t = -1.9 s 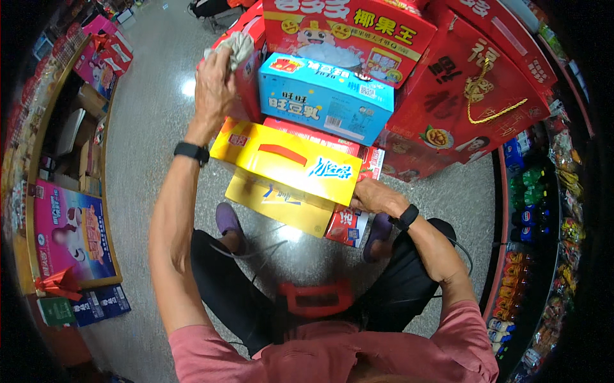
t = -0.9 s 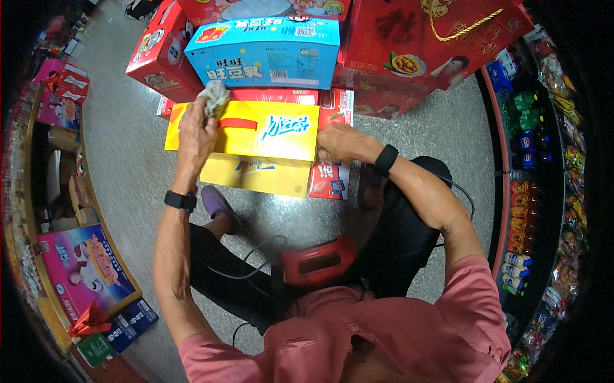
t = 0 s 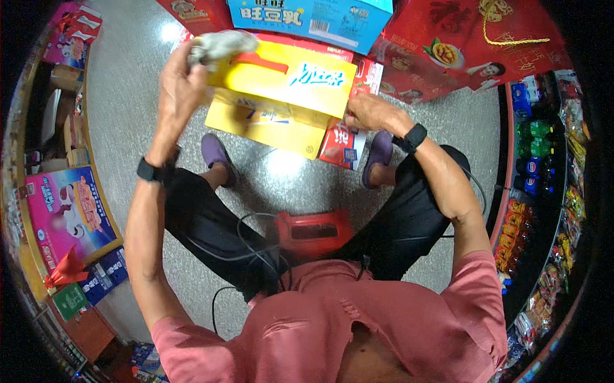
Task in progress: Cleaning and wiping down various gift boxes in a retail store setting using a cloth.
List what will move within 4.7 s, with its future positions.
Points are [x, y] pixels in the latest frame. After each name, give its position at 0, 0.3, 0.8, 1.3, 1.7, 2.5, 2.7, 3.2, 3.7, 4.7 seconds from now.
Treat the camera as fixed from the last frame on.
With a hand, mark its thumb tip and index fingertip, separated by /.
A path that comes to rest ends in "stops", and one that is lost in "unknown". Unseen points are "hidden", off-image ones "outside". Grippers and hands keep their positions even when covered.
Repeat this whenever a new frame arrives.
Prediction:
off-white cleaning cloth: [221, 48] [254, 99] [211, 128] [319, 157] [337, 190] [383, 70] [374, 69] [348, 112] [353, 143] [338, 199]
left hand: [203, 65]/[202, 41] [248, 119]/[251, 95] [206, 119]/[201, 115] [319, 173]/[326, 158] [331, 189]/[344, 177] [295, 181]/[297, 164] [293, 190]/[295, 171] [287, 172]/[286, 157] [285, 172]/[284, 157] [296, 161]/[296, 148]
right hand: [351, 117]/[355, 113] [354, 117]/[355, 112] [351, 117]/[351, 110] [339, 116]/[345, 112] [332, 118]/[338, 116] [393, 70]/[395, 75] [362, 68]/[372, 70] [336, 129]/[345, 126] [364, 133]/[360, 118] [325, 189]/[328, 186]

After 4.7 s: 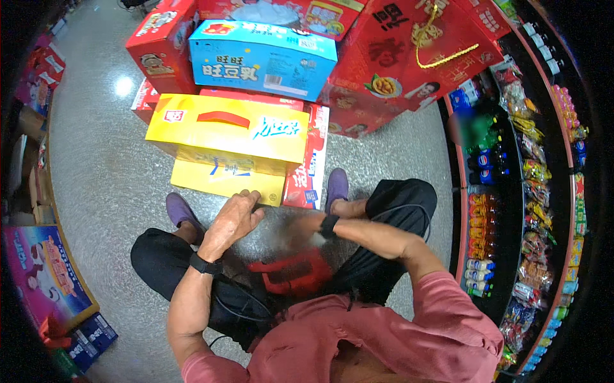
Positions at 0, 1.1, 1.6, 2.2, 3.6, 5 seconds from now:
off-white cleaning cloth: [307, 239] [236, 75] [346, 105] [243, 18] outside outside
left hand: [265, 209]/[262, 196] [268, 177]/[256, 170] [254, 176]/[244, 168] [264, 184]/[256, 179] [268, 187]/[260, 179] [288, 202]/[279, 193]
right hand: [293, 232]/[295, 229] [249, 79]/[249, 77] [356, 96]/[353, 92] [268, 1]/outside outside outside

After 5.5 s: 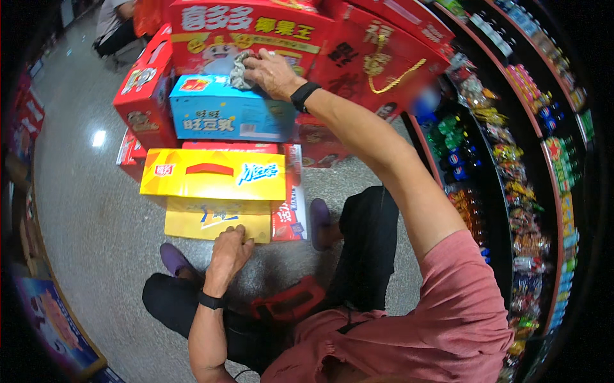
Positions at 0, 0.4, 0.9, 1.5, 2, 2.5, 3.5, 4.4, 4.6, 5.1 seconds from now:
off-white cleaning cloth: [241, 72] [281, 67] [316, 63] [305, 185] [328, 65] [340, 114] [401, 53] [311, 117] [331, 142] [330, 133]
left hand: [252, 239]/[245, 234] [243, 234]/[235, 228] [242, 246]/[235, 242] [238, 250]/[232, 244] [236, 235]/[230, 233] [236, 238]/[230, 235] [248, 238]/[243, 233] [237, 252]/[239, 241] [234, 253]/[235, 242] [238, 257]/[239, 245]
right hand: [256, 77]/[251, 75] [295, 76]/[286, 64] [330, 71]/[324, 66] [310, 173]/[306, 169] [345, 79]/[342, 67] [350, 119]/[347, 112] [414, 57]/[424, 53] [324, 128]/[317, 123] [341, 146]/[338, 140] [342, 129]/[346, 124]

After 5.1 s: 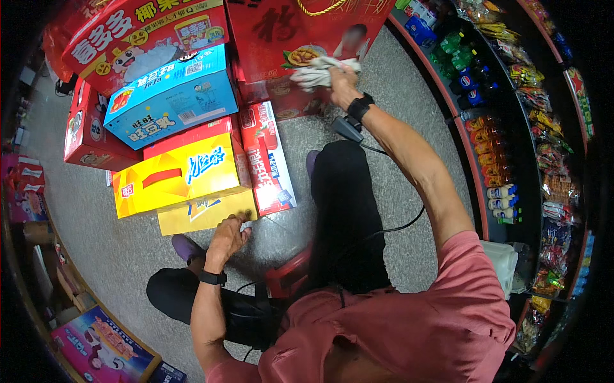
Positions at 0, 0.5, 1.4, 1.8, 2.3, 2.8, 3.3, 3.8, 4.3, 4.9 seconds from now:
off-white cleaning cloth: [319, 73] [289, 118] [287, 112] [299, 156] [317, 208] [298, 189] [280, 170] [322, 217] [301, 174] [266, 193]
left hand: [248, 228]/[247, 215] [254, 230]/[250, 215] [254, 250]/[249, 233] [254, 237]/[251, 220] [249, 233]/[245, 219] [257, 234]/[252, 218] [252, 221]/[244, 210] [254, 211]/[245, 201] [224, 203]/[215, 192] [211, 215]/[199, 206]
right hand: [331, 65]/[335, 59] [281, 106]/[277, 98] [288, 107]/[285, 88] [296, 151]/[295, 132] [307, 196]/[296, 188] [272, 135]/[265, 117] [289, 163]/[278, 157] [323, 214]/[316, 220] [310, 174]/[302, 150] [279, 199]/[263, 175]

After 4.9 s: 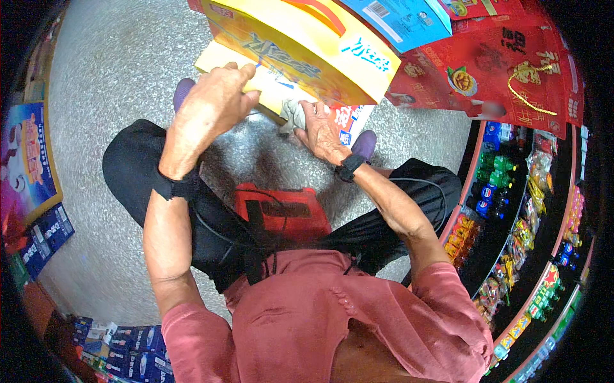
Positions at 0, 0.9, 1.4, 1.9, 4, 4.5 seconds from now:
off-white cleaning cloth: [294, 115] [243, 97] [230, 79] hidden [284, 81] [332, 143]
left hand: [257, 90]/[248, 71] [312, 175]/[312, 161] [333, 168]/[331, 158] [315, 172]/[315, 161] [309, 159]/[311, 150] [284, 121]/[279, 106]
right hand: [299, 130]/[306, 100] [254, 104]/[248, 75] [249, 94]/[245, 90] [307, 145]/[306, 144] [298, 93]/[296, 84] [329, 133]/[333, 132]

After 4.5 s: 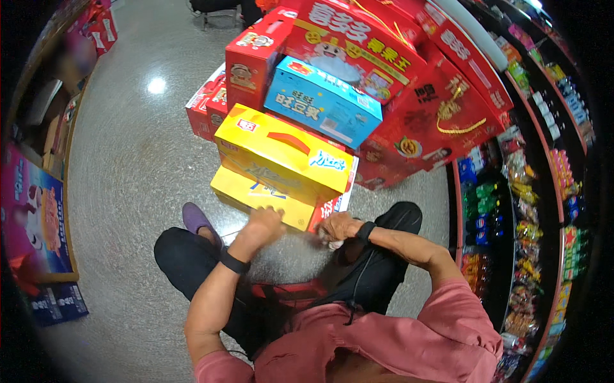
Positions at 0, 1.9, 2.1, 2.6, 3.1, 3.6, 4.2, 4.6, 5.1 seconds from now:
off-white cleaning cloth: [329, 238] [242, 125] [192, 118] [239, 130] [330, 163] [305, 114] [268, 78] [367, 139] [247, 97]
left hand: [285, 226]/[279, 214] [241, 137]/[249, 116] [193, 128]/[195, 115] [236, 125]/[241, 107] [325, 176]/[338, 157] [304, 107]/[304, 89] [273, 72]/[270, 61] [365, 137]/[375, 121] [250, 93]/[239, 84]
right hand: [325, 230]/[328, 229] [283, 229]/[273, 221] [281, 235]/[273, 228] [270, 238]/[261, 228] [262, 244]/[254, 230] [264, 254]/[258, 247] [256, 253]/[255, 241] [266, 251]/[270, 243] [269, 254]/[268, 248]

